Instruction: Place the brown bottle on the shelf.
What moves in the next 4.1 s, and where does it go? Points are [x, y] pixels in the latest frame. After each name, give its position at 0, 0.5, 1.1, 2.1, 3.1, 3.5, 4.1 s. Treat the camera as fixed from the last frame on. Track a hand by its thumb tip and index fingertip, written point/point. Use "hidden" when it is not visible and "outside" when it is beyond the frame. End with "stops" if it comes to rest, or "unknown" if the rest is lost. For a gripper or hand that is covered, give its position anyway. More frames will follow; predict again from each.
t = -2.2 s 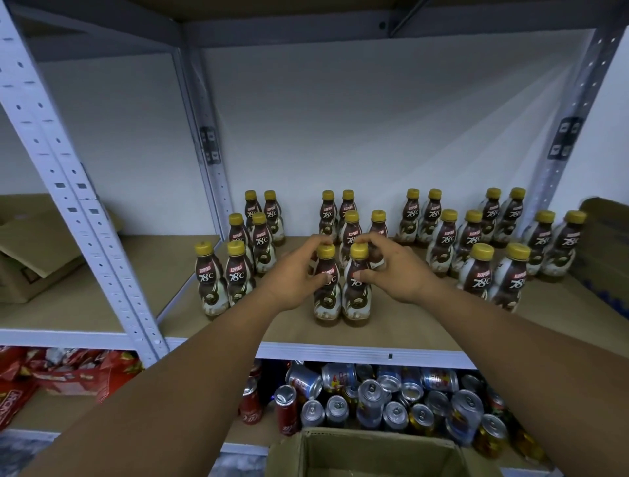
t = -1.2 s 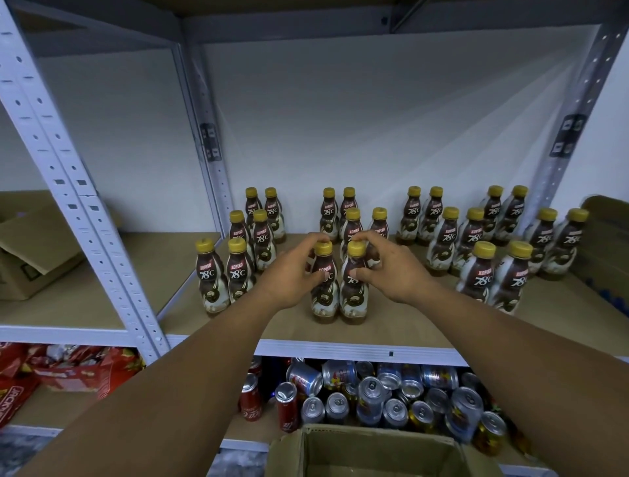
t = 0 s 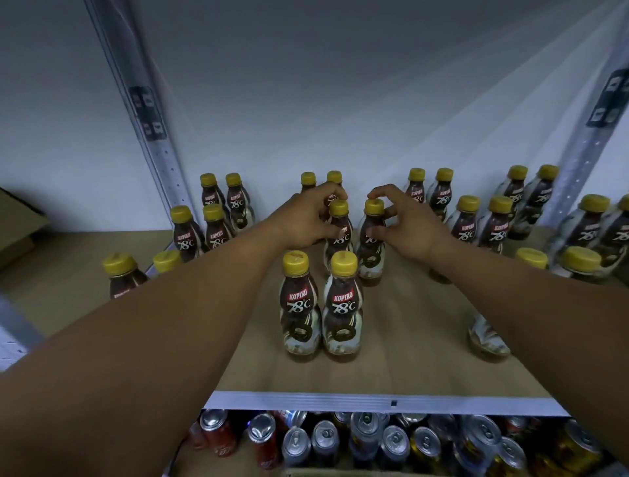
brown coffee bottle with yellow cap: [338, 237] [307, 238] stops
brown coffee bottle with yellow cap: [371, 243] [335, 239] stops
brown coffee bottle with yellow cap: [507, 303] [507, 303] [507, 303] [507, 303] [537, 317] [493, 313] [474, 310]
brown coffee bottle with yellow cap: [576, 266] [576, 266] [576, 266] [576, 266] [572, 312] [540, 312] [522, 310]
left hand: [341, 235]/[344, 202] [310, 237]/[312, 206] [307, 234]/[310, 203] [383, 190]/[375, 177] [573, 311]/[555, 245] [524, 306]/[513, 247] [509, 308]/[503, 247]
right hand: [367, 229]/[368, 197] [333, 233]/[334, 200] [331, 233]/[331, 201] [430, 188]/[434, 175] [568, 305]/[575, 245] [546, 304]/[555, 246] [539, 307]/[553, 250]

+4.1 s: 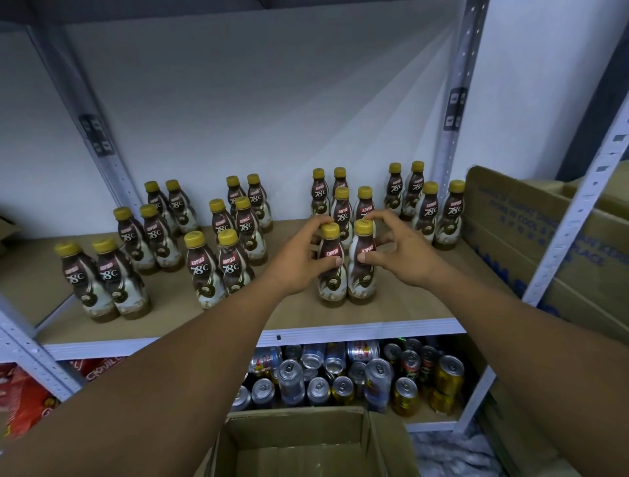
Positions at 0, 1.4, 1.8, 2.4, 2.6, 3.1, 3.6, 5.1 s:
brown coffee bottle with yellow cap: [341, 210] [338, 217] [326, 217] [322, 218] [321, 218] [322, 217] [322, 217] [324, 195]
brown coffee bottle with yellow cap: [365, 206] [360, 214] [348, 217] [345, 217] [344, 217] [346, 217] [345, 218] [347, 193]
left hand: [341, 260]/[335, 219] [346, 215]/[344, 186] [331, 216]/[329, 189] [328, 216]/[327, 187] [327, 217]/[326, 187] [328, 217]/[327, 187] [328, 216]/[328, 187] [433, 165]/[429, 150]
right hand: [358, 257]/[362, 219] [356, 214]/[356, 188] [343, 217]/[343, 187] [340, 217]/[341, 188] [339, 216]/[339, 187] [341, 215]/[340, 187] [340, 216]/[340, 187] [448, 154]/[451, 150]

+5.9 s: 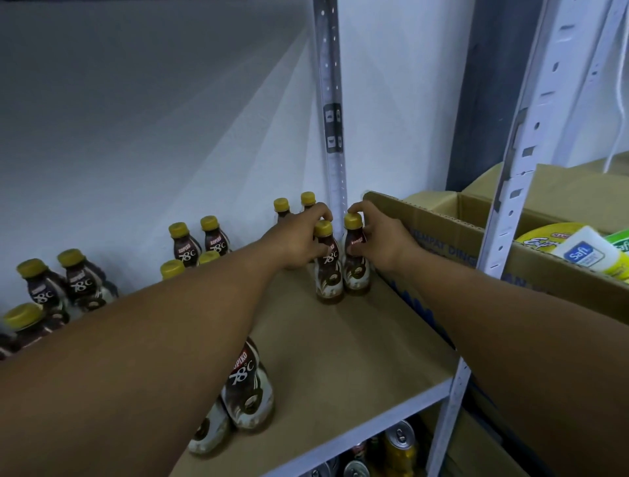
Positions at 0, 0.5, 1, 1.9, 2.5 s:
brown coffee bottle with yellow cap: [327, 263] [314, 271] stops
brown coffee bottle with yellow cap: [356, 255] [344, 265] stops
left hand: [330, 249]/[330, 222] [315, 257]/[309, 229] stops
right hand: [352, 250]/[349, 218] [339, 258]/[339, 224] [343, 260]/[339, 225] [341, 255]/[336, 220] [337, 259]/[336, 214]

